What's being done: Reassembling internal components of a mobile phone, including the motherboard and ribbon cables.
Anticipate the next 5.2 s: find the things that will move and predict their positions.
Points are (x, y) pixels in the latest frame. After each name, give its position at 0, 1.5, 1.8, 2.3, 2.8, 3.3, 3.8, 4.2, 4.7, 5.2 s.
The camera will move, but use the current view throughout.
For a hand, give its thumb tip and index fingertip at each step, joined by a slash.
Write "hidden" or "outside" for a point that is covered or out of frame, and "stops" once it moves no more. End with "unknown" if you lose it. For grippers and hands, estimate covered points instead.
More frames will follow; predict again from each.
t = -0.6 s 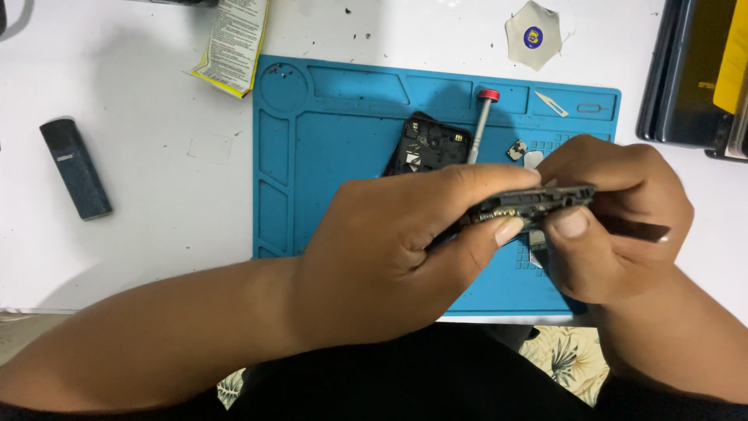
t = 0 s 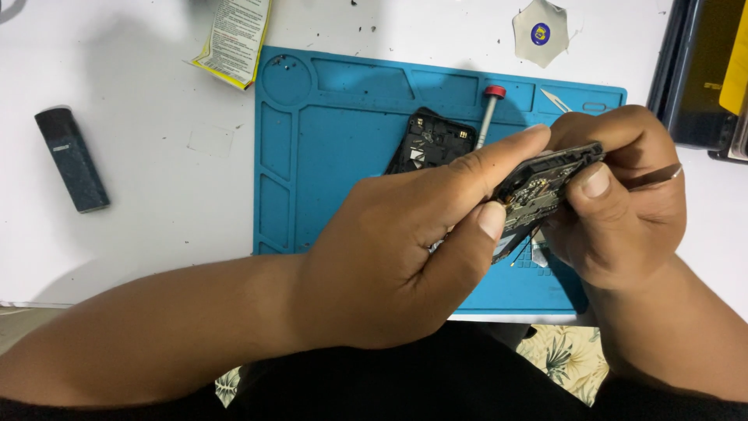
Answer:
opened black phone chassis with motherboard: (532, 193) (493, 197) (535, 98) (451, 118) (476, 117) (488, 130) (494, 140) (493, 135) (487, 125) (489, 128)
metal tweezers: (643, 180) (604, 179) (695, 137) (587, 225) (589, 213) (590, 201) (588, 211) (586, 205) (599, 194) (596, 202)
left hand: (490, 215)/(533, 128) (490, 196)/(498, 72) (474, 130)/(478, 52) (514, 171)/(503, 131) (493, 189)/(452, 28) (496, 199)/(452, 35) (484, 205)/(466, 41) (487, 206)/(460, 27) (507, 195)/(470, 34) (506, 202)/(466, 39)
right hand: (584, 170)/(574, 169) (527, 184)/(531, 180) (617, 121)/(621, 128) (519, 227)/(542, 215) (594, 164)/(563, 171) (515, 191)/(528, 200) (512, 183)/(525, 207) (511, 182)/(528, 209) (515, 198)/(523, 209) (514, 198)/(526, 216)

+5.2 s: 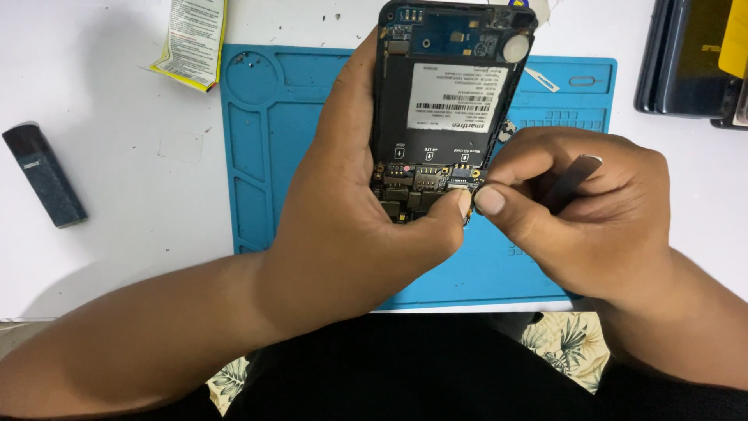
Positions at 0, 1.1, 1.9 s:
metal tweezers: (566, 187) (558, 208) (568, 192)
right hand: (482, 187)/(496, 205) (471, 182)/(482, 194) (476, 191)/(484, 199)

